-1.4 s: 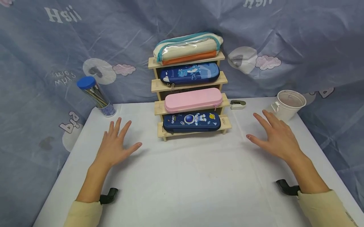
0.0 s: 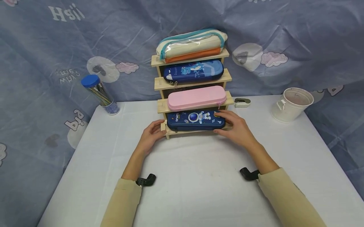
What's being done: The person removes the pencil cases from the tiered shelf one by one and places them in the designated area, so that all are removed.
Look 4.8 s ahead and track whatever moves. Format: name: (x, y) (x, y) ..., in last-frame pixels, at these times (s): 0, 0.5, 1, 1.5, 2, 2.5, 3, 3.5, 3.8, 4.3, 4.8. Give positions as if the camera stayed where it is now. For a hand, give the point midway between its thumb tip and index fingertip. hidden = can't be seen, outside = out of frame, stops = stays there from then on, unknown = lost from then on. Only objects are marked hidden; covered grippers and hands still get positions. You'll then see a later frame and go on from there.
navy astronaut pencil case: (196, 119) (202, 120) (213, 121) (228, 121) (241, 123) (252, 122) (264, 122) (271, 121) stops
right hand: (218, 123) (225, 124) (238, 126) (253, 127) (265, 129) (277, 130) (291, 131) (297, 131) stops

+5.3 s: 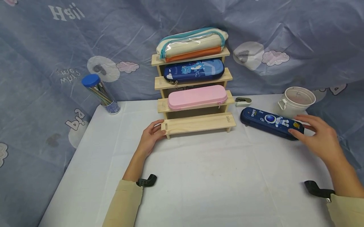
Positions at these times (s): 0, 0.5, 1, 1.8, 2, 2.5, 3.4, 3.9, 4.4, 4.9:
right hand: (297, 123) (284, 118) (267, 113) (249, 106) (245, 104) (235, 99) (224, 96) (222, 97) (223, 99) (229, 102)

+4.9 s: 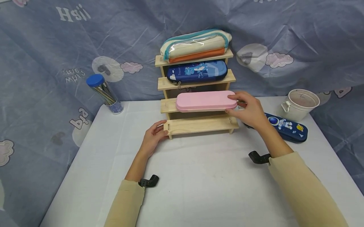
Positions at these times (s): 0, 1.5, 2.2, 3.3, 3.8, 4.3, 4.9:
pink pencil case: (206, 101) (230, 111) (253, 116) (275, 134) (279, 145) (281, 148) (280, 149)
right hand: (232, 103) (259, 116) (283, 124) (308, 144) (311, 155) (312, 159) (308, 159)

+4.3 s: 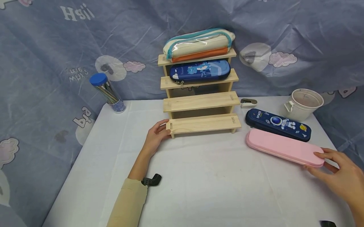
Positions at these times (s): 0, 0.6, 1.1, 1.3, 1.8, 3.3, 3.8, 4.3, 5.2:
right hand: (315, 159) (312, 159) (320, 143) (310, 138) (286, 128) (244, 104) (240, 101) (238, 100) (235, 100)

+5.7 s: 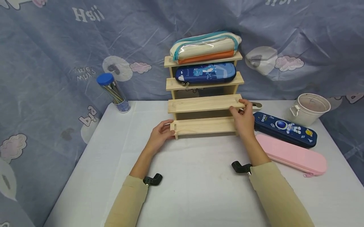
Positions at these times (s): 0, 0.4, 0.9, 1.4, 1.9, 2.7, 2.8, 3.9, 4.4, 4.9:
blue cartoon dinosaur pencil case: (206, 73) (206, 73) (206, 73) (206, 73) (206, 73) (204, 74) (202, 75) (186, 85) (180, 88) (166, 96)
left hand: (178, 126) (172, 121) (172, 97) (177, 84) (184, 77) (187, 83) (187, 84) (169, 95) (162, 99) (147, 108)

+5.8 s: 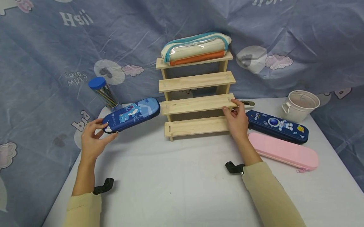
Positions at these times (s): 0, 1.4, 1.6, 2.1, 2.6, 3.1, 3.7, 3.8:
blue cartoon dinosaur pencil case: (131, 115) (135, 129) (140, 129) stops
left hand: (115, 130) (119, 138) (116, 131) (123, 108) (137, 83) (148, 61) (164, 50) (168, 49)

